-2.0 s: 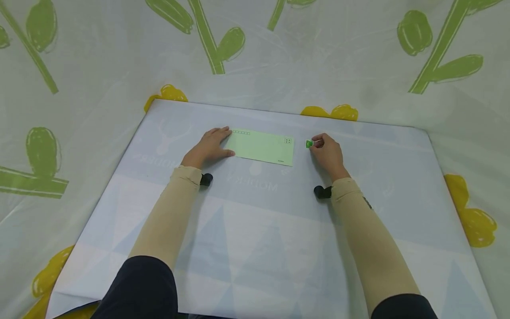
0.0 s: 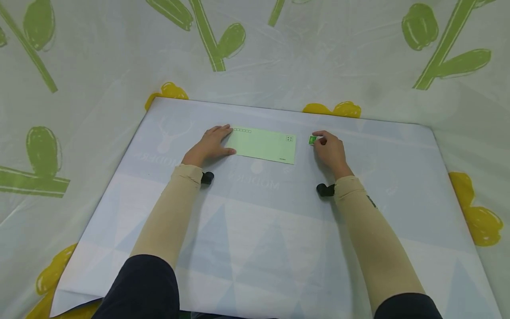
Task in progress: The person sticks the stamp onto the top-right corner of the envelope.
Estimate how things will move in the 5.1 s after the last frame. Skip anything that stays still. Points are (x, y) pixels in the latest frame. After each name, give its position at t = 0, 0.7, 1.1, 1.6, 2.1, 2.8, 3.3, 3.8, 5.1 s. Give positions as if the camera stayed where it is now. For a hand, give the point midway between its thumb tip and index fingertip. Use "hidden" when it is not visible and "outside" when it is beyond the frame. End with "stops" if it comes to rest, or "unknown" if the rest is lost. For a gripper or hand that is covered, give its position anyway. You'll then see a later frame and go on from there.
small green stamp: (312, 140) (311, 140) (307, 140) (300, 137) (292, 137) (286, 136) stops
right hand: (315, 138) (314, 138) (310, 137) (303, 135) (296, 134) (290, 134) (286, 134) stops

